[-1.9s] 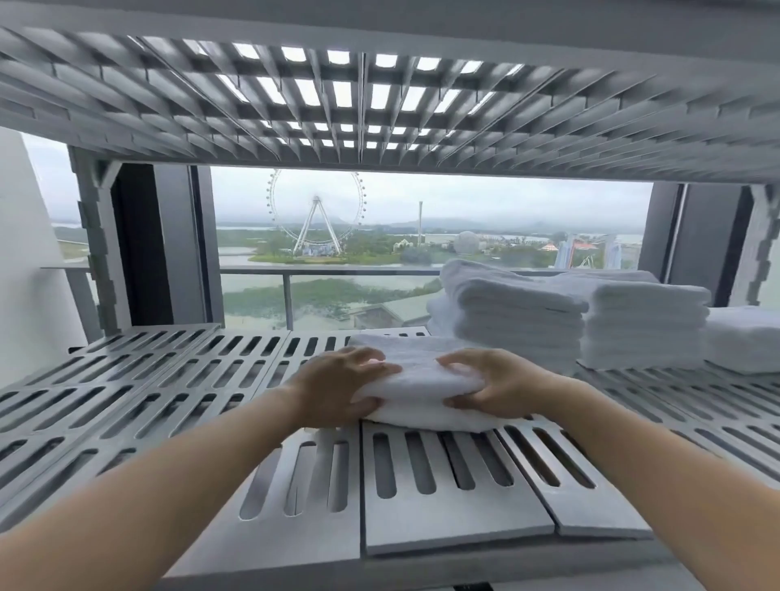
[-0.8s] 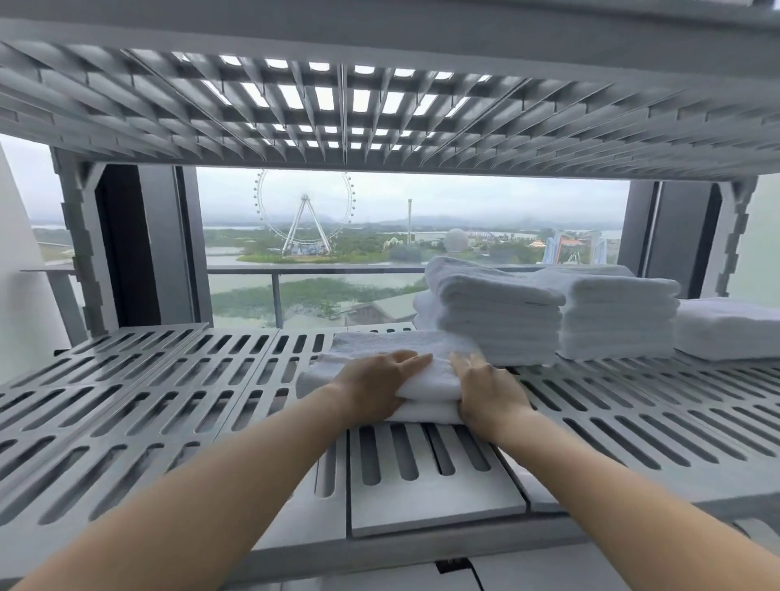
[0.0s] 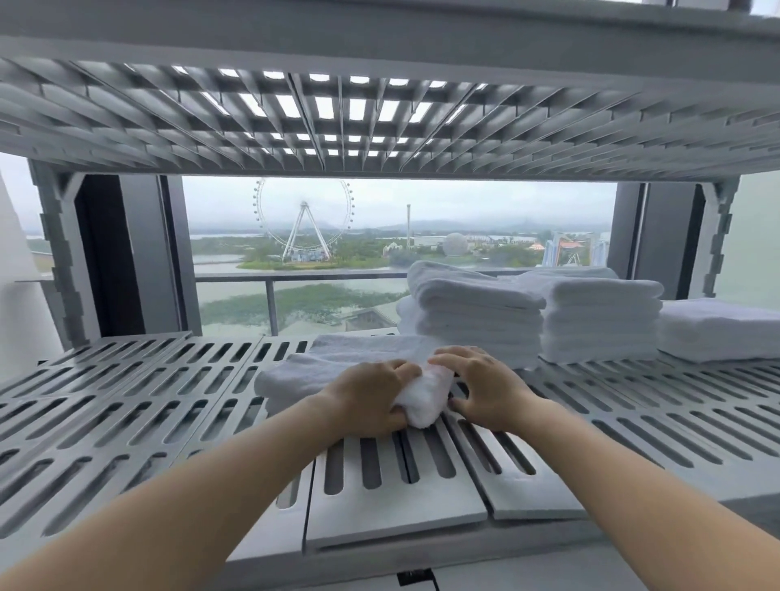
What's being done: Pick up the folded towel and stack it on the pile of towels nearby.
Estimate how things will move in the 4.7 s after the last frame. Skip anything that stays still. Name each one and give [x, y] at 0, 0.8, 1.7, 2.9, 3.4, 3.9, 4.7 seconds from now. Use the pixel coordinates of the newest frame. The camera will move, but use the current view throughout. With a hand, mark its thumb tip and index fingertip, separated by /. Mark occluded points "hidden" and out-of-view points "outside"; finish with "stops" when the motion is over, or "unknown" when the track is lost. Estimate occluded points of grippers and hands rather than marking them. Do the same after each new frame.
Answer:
folded white towel: [356, 375] [328, 378] [273, 399] [270, 394] [323, 388] [600, 394] [710, 348]
left hand: [410, 410]/[417, 371] [300, 429]/[329, 374] [208, 414]/[250, 390] [230, 415]/[264, 379] [288, 416]/[322, 361] [550, 405]/[594, 369] [666, 341]/[704, 315]
right hand: [450, 400]/[428, 357] [354, 429]/[337, 387] [328, 417]/[323, 400] [298, 432]/[292, 384] [360, 398]/[335, 370] [637, 415]/[620, 379] [749, 354]/[730, 333]

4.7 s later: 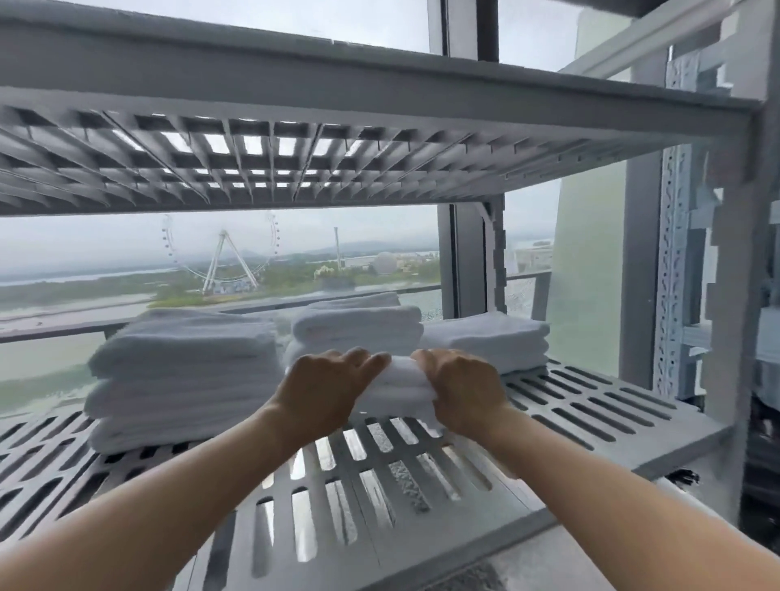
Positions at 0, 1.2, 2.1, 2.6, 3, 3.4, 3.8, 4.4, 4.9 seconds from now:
folded white towel: [395, 386] [509, 265] [490, 298] [489, 311] [487, 311] [482, 310] [482, 309] [474, 311] [482, 308]
left hand: [347, 386]/[384, 351] [480, 269]/[496, 260] [460, 313]/[481, 294] [476, 335]/[482, 306] [461, 355]/[478, 307] [459, 348]/[478, 305] [478, 311]/[462, 292] [469, 307]/[454, 303] [469, 312]/[465, 302]
right hand: [435, 387]/[420, 365] [539, 283]/[524, 260] [524, 301]/[508, 293] [513, 327]/[495, 306] [511, 359]/[497, 305] [510, 349]/[492, 303] [488, 304]/[478, 295] [469, 302]/[459, 303] [473, 303]/[470, 303]

